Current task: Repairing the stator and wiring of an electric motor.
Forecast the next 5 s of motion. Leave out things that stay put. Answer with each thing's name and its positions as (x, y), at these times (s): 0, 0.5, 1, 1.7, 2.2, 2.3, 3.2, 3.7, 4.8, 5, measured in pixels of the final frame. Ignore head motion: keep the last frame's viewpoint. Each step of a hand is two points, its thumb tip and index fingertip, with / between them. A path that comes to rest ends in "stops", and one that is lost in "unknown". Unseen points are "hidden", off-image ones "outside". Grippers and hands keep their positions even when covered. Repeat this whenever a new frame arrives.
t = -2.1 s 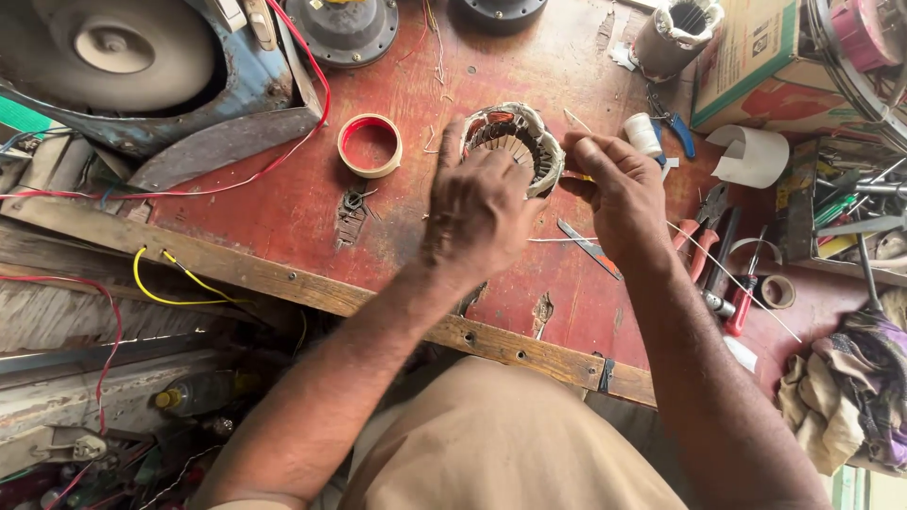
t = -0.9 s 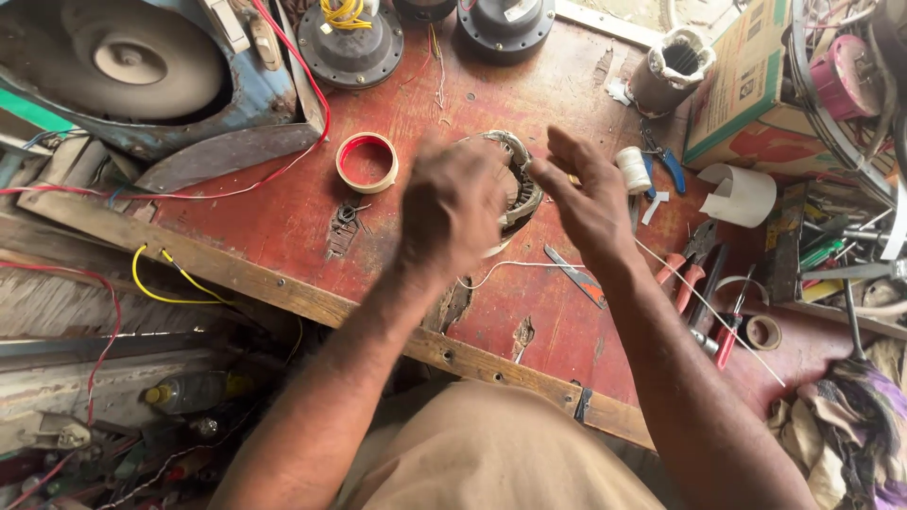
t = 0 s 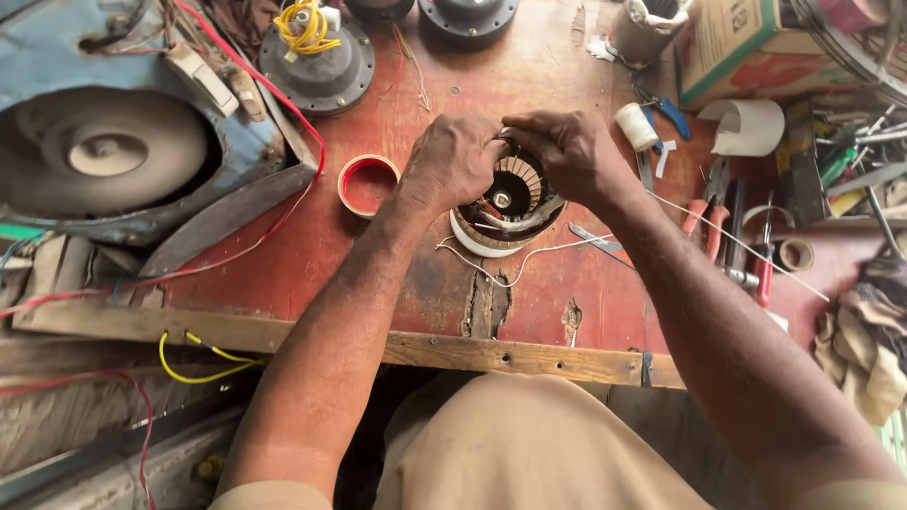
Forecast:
motor stator with copper windings and white insulation: (507, 184) (510, 189) (509, 185) (511, 191) (503, 195) (501, 191) (508, 189) (523, 184) (522, 176) (528, 184)
left hand: (504, 143)/(496, 144) (507, 139)/(502, 144) (510, 144)/(520, 123) (481, 169)/(459, 150) (482, 165)/(468, 132) (477, 161)/(476, 135) (497, 256)/(501, 204) (464, 172)/(475, 169) (488, 156)/(475, 127) (523, 138)/(513, 98)
right hand: (518, 134)/(509, 121) (515, 142)/(520, 133) (525, 148)/(535, 147) (515, 146)/(497, 123) (493, 159)/(479, 122) (495, 157)/(482, 126) (529, 250)/(531, 204) (569, 177)/(563, 164) (553, 199)/(577, 150) (550, 202)/(577, 151)

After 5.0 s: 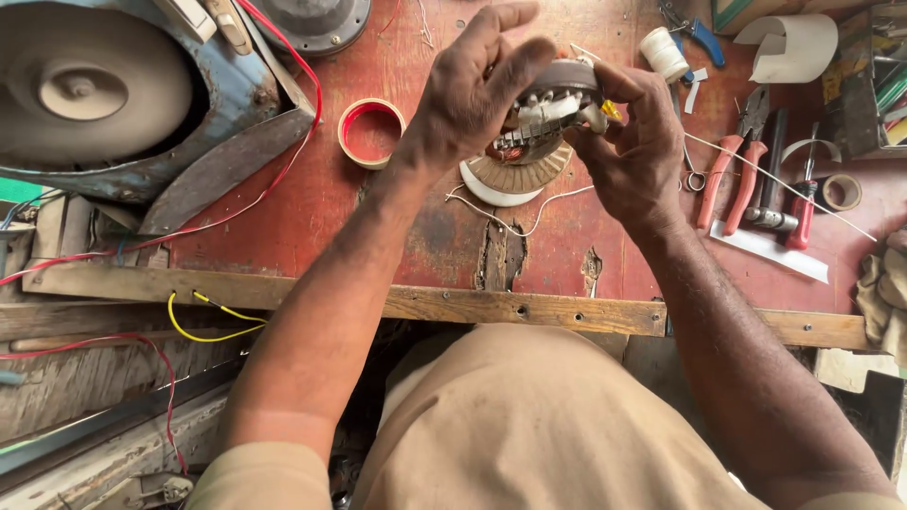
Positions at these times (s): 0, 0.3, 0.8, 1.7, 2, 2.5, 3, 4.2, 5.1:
motor stator with copper windings and white insulation: (539, 111) (542, 111) (545, 111) (541, 91) (542, 77) (538, 76) (540, 71) (550, 59) (550, 60)
yellow-handled screwdriver: (611, 111) (611, 111) (611, 111) (611, 111) (611, 111) (611, 111) (624, 79) (603, 133) (608, 120)
left hand: (532, 54)/(520, 10) (530, 56)/(538, 70) (529, 62)/(538, 73) (504, 47)/(530, 58) (481, 31)/(509, 39) (497, 42)/(507, 59) (489, 34)/(501, 58) (501, 24)/(504, 62) (505, 23)/(508, 51)
right hand: (564, 131)/(595, 65) (532, 188)/(559, 168) (493, 197)/(510, 181) (530, 184)/(542, 174) (528, 191)/(535, 179) (604, 126)/(604, 121) (613, 110)/(620, 68) (561, 139)/(576, 126) (569, 119)/(579, 117)

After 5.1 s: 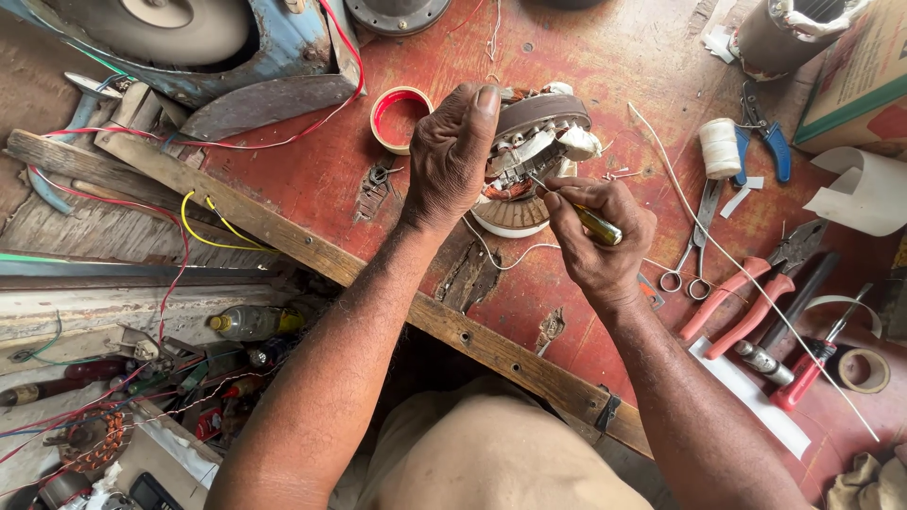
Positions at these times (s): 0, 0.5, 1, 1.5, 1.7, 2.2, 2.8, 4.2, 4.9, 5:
yellow-handled screwdriver: (581, 214) (584, 214) (576, 220) (577, 220) (579, 221) (572, 219) (563, 214) (603, 213) (634, 173) (634, 173)
left hand: (490, 93)/(508, 114) (490, 93)/(508, 114) (493, 96)/(508, 117) (490, 101)/(515, 108) (491, 102)/(513, 111) (487, 101)/(510, 114) (485, 108)/(501, 125) stops
right hand: (554, 195)/(566, 197) (557, 196)/(566, 194) (552, 198)/(566, 205) (553, 198)/(566, 206) (556, 201)/(566, 205) (554, 203)/(567, 203) (553, 220)/(549, 183) (593, 213)/(599, 198) (548, 225)/(550, 206) (509, 237)/(517, 196)

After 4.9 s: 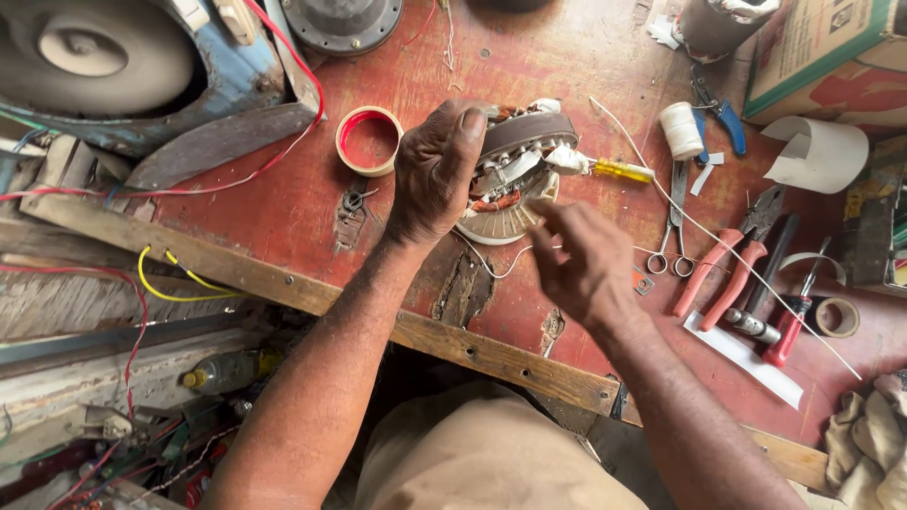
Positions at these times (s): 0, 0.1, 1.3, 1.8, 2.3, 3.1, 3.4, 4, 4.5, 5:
motor stator with copper windings and white insulation: (522, 153) (522, 155) (536, 165) (542, 168) (534, 164) (528, 169) (526, 170) (531, 170) (532, 160) (533, 168)
left hand: (472, 116)/(496, 121) (472, 117)/(497, 126) (488, 126)/(516, 133) (486, 122)/(517, 125) (483, 204)/(523, 128) (473, 234)/(519, 128) (472, 240)/(518, 128) (481, 220)/(486, 132) (485, 233)/(507, 148) (485, 238)/(508, 157)
right hand: (539, 220)/(538, 201) (503, 238)/(505, 196) (492, 234)/(502, 208) (488, 224)/(493, 209) (485, 220)/(500, 202) (488, 232)/(498, 208) (543, 223)/(560, 229) (564, 181)/(594, 127) (565, 204)/(608, 159) (518, 236)/(518, 214)

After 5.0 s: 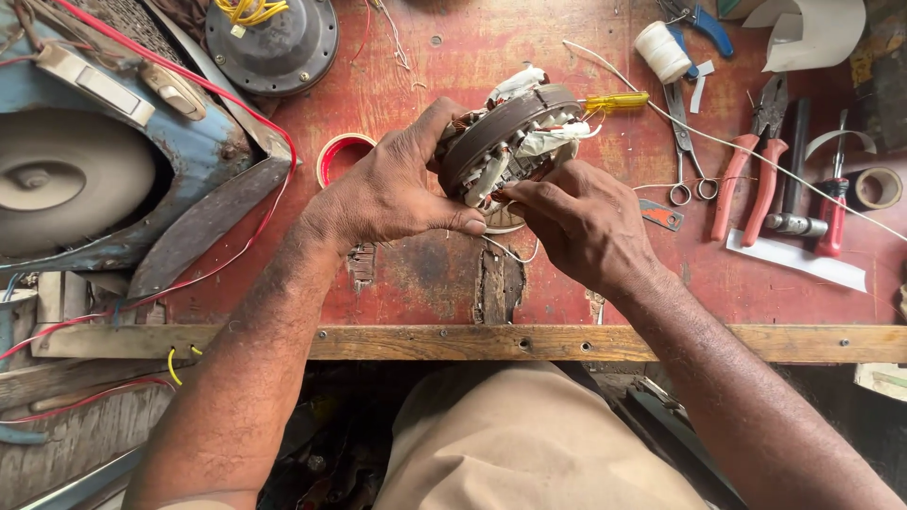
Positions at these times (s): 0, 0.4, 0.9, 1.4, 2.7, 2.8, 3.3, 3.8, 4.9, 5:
left hand: (485, 227)/(481, 137) (483, 231)/(491, 138) (491, 225)/(487, 138) (490, 232)/(490, 148) (484, 223)/(479, 149) (482, 222)/(479, 141) (487, 224)/(487, 144) (499, 224)/(493, 82) (485, 169)/(462, 103) (480, 177)/(458, 111)
right hand: (518, 213)/(510, 191) (518, 206)/(514, 189) (508, 207)/(511, 190) (509, 210)/(508, 191) (493, 217)/(496, 192) (491, 216)/(498, 193) (492, 210)/(500, 186) (494, 216)/(500, 190) (555, 105)/(559, 66) (551, 103)/(552, 72)

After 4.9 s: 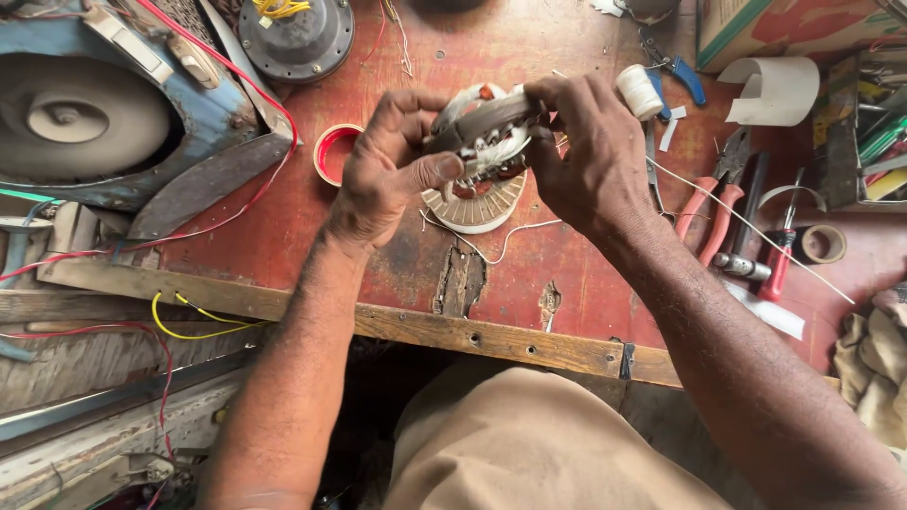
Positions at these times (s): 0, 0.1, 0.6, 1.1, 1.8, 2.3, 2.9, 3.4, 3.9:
motor stator with copper windings and white insulation: (485, 135) (478, 140) (470, 149) (468, 141) (482, 148) stops
left hand: (456, 167)/(447, 107) (452, 174)/(444, 115) (450, 207)/(442, 120) (446, 203)/(438, 129) (455, 213)/(454, 148) (453, 212)/(455, 136) (451, 214)/(455, 130) (447, 217)/(457, 138) (448, 220)/(452, 141)
right hand: (537, 123)/(541, 87) (533, 120)/(536, 92) (518, 143)/(520, 95) (518, 156)/(518, 88) (487, 233)/(501, 209) (489, 214)/(491, 185) (479, 208)/(485, 189) (490, 200)/(488, 183) (485, 203)/(480, 183)

